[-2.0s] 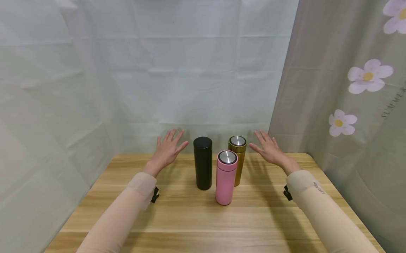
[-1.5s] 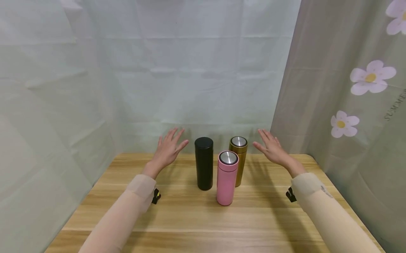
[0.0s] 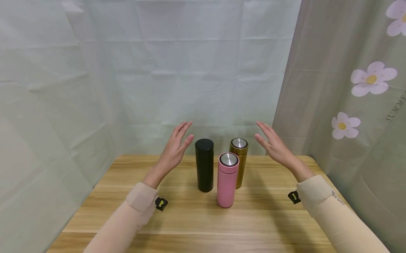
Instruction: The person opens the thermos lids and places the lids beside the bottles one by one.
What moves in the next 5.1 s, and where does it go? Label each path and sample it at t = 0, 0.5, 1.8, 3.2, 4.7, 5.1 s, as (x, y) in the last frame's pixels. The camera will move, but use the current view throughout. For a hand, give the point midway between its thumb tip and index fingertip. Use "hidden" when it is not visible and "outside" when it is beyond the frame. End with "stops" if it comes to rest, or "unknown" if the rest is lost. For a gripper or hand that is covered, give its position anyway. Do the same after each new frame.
left hand: (185, 129) (188, 129) (196, 140) (210, 157) (219, 167) (222, 170)
right hand: (250, 129) (249, 127) (239, 128) (230, 139) (221, 158) (222, 159)

